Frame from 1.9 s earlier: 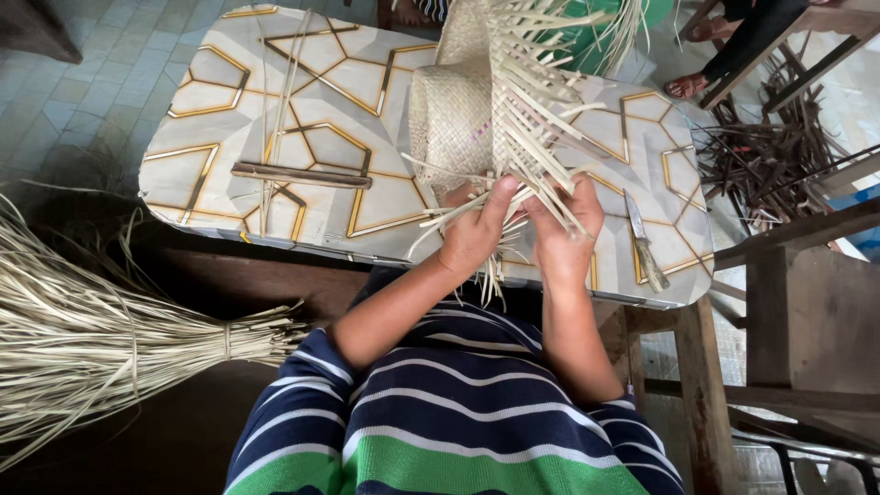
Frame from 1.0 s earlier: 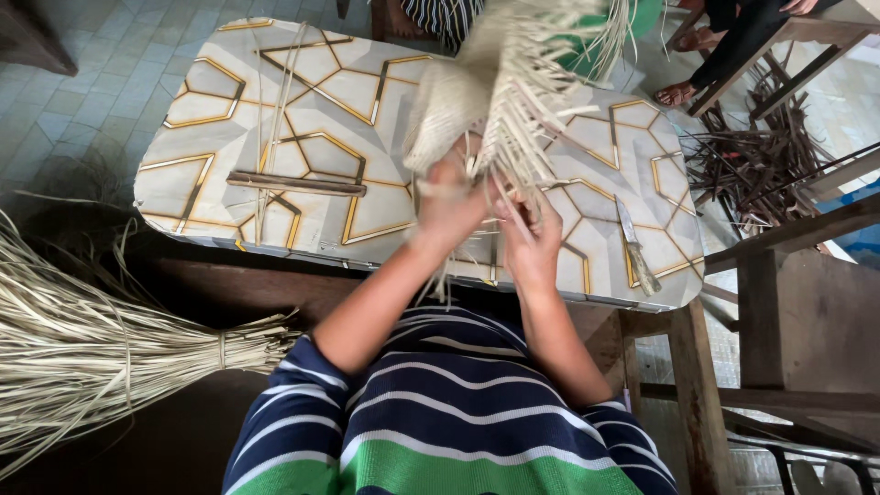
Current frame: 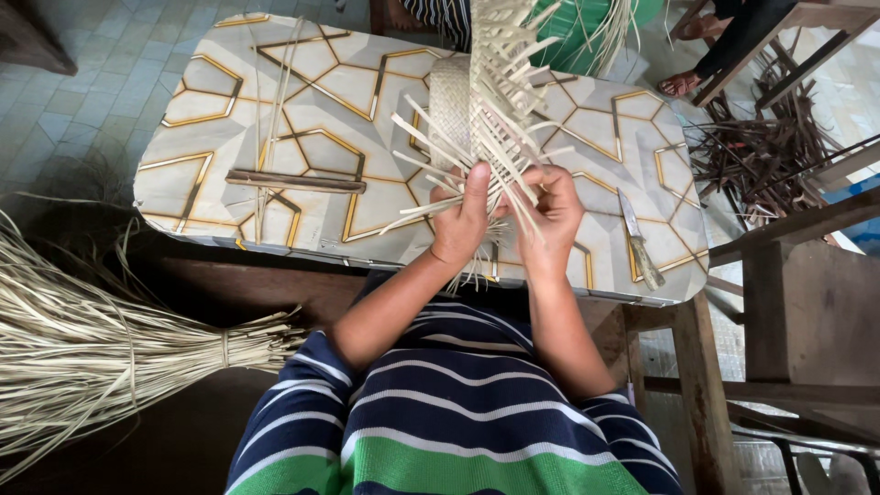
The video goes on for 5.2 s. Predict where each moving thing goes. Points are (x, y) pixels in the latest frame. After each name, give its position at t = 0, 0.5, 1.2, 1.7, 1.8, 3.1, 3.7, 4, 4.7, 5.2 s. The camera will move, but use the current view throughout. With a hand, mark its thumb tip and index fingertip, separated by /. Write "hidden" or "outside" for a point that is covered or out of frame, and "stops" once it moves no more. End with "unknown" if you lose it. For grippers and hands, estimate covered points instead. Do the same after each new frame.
partly woven straw hat: (484, 115) (495, 117) (478, 111) (482, 115) (480, 113) (493, 110) (489, 113) (512, 115) (477, 112) (454, 111)
left hand: (470, 161)/(482, 179) (489, 169)/(501, 186) (477, 156)/(491, 173) (494, 162)/(507, 192) (487, 159)/(501, 193) (505, 185)/(517, 203) (501, 183)/(498, 160) (530, 185)/(530, 160) (509, 191)/(515, 181) (496, 169)/(491, 168)
right hand: (507, 185)/(522, 181) (511, 185)/(517, 190) (506, 193)/(509, 193) (519, 191)/(516, 199) (521, 188)/(517, 195) (529, 195)/(538, 188) (511, 213)/(526, 204) (542, 203)/(541, 209) (521, 209)/(539, 201) (496, 214)/(501, 207)

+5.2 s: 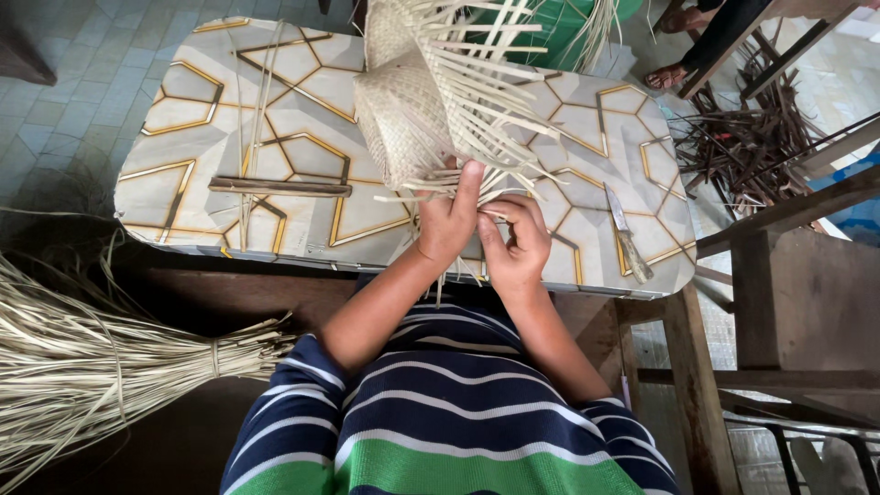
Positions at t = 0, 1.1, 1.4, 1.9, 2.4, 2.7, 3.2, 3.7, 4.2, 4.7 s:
partly woven straw hat: (437, 110) (446, 100) (461, 103) (470, 103) (475, 104) (471, 110) (447, 110) (462, 102) (461, 104) (470, 104)
left hand: (482, 167)/(477, 167) (463, 161)/(456, 141) (460, 159)/(454, 138) (476, 169)/(479, 155) (468, 181)/(466, 162) (474, 183)/(470, 158) (469, 172)/(456, 146) (479, 169)/(466, 142) (464, 179)/(462, 158) (476, 174)/(489, 185)
right hand: (483, 212)/(487, 205) (493, 200)/(502, 192) (503, 199)/(505, 196) (520, 190)/(535, 180) (519, 201)/(523, 196) (524, 194)/(528, 194) (539, 215)/(549, 204) (520, 203)/(517, 200) (530, 208)/(521, 219) (515, 209)/(507, 217)

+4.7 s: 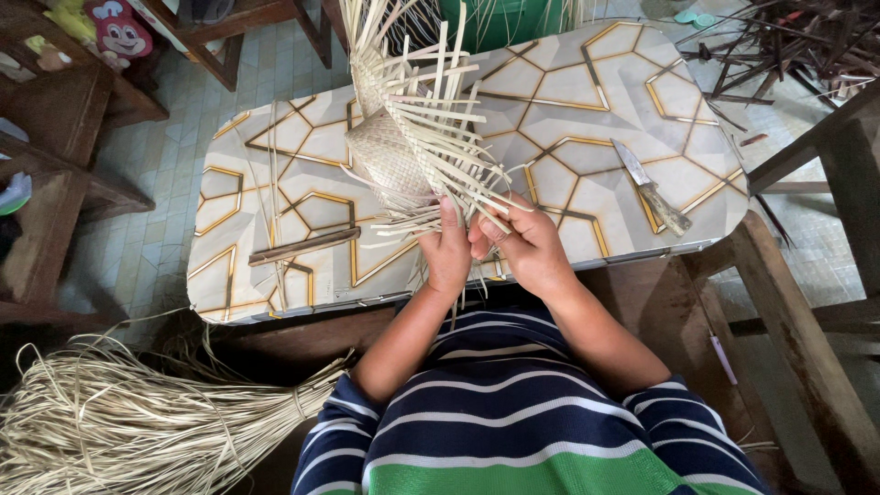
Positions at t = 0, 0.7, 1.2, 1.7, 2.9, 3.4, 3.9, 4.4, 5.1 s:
left hand: (440, 196)/(457, 202) (449, 206)/(434, 185) (447, 208)/(447, 192) (456, 212)/(451, 191) (460, 215)/(465, 199) (481, 222)/(479, 199) (459, 210)/(449, 185) (469, 217)/(459, 196) (462, 215)/(456, 190)
right hand: (481, 221)/(475, 231) (714, 193)/(692, 178) (603, 189)/(584, 184) (501, 243)/(475, 242) (487, 234)/(480, 227) (497, 215)/(497, 214) (481, 239)/(476, 228) (484, 232)/(476, 228) (474, 234)/(477, 227)

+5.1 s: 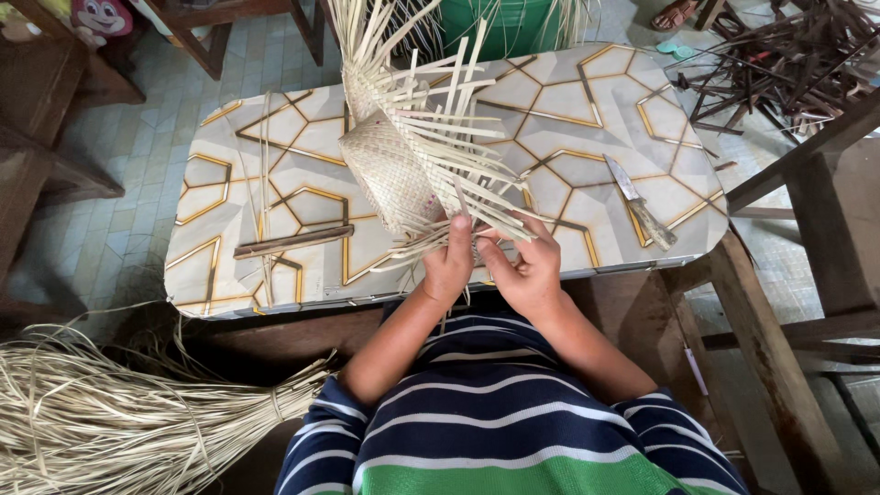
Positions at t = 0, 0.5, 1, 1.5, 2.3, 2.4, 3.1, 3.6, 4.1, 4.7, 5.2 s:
partly woven straw hat: (410, 146) (426, 146) (430, 127) (406, 129) (402, 124) (404, 125) (408, 126) (414, 124) (405, 123) (420, 124) (419, 124)
left hand: (464, 217)/(459, 192) (488, 216)/(501, 231) (481, 197)/(466, 183) (458, 202)/(440, 187) (424, 175)/(419, 166) (427, 173)/(417, 161) (430, 177)/(416, 161) (428, 176)/(428, 167) (429, 170)/(423, 157) (439, 171)/(437, 159) (443, 177)/(439, 165)
right hand: (479, 236)/(483, 228) (501, 209)/(504, 207) (482, 221)/(487, 219) (456, 199)/(460, 209) (457, 197)/(466, 195) (457, 197)/(459, 194) (459, 211)/(459, 206) (461, 199)/(464, 204) (457, 204)/(458, 202) (470, 190)/(476, 185) (470, 199)/(471, 198)

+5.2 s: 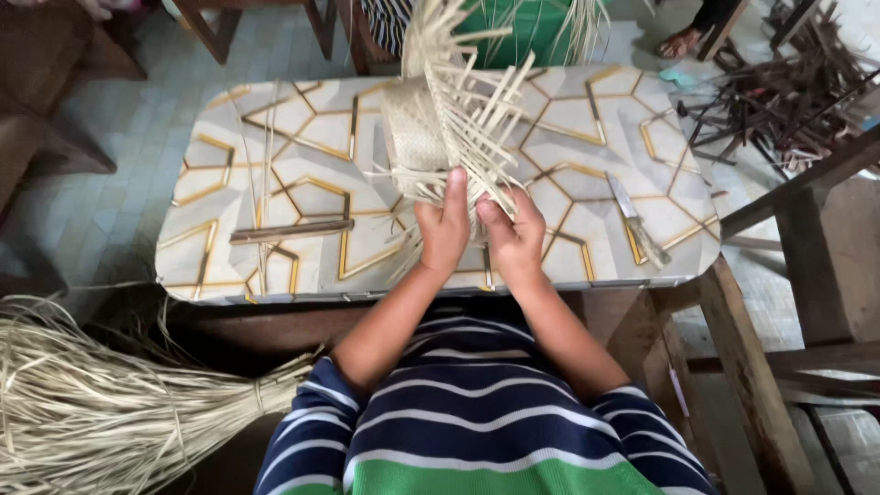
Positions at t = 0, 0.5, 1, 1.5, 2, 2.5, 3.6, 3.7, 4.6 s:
left hand: (459, 176)/(454, 164) (452, 162)/(461, 163) (462, 171)/(465, 165) (461, 173)/(458, 157) (499, 223)/(480, 196) (484, 219)/(475, 201) (497, 205)/(493, 174) (492, 203)/(485, 174) (475, 177)/(474, 177)

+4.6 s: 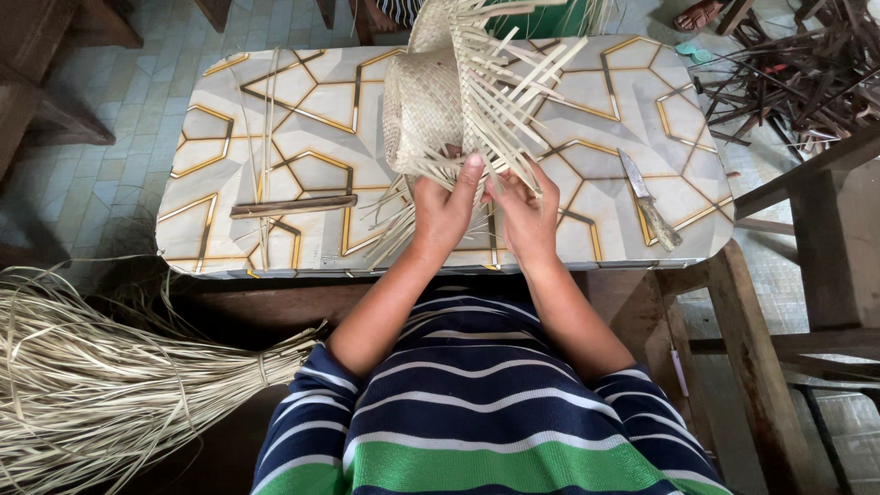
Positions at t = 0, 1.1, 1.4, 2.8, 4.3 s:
left hand: (479, 155)/(477, 155) (460, 151)/(474, 157) (470, 154)/(469, 138) (472, 162)/(471, 140) (488, 174)/(484, 161)
right hand: (488, 180)/(495, 170) (494, 164)/(498, 162) (505, 168)/(511, 163) (500, 172)/(523, 165) (503, 161)/(511, 161)

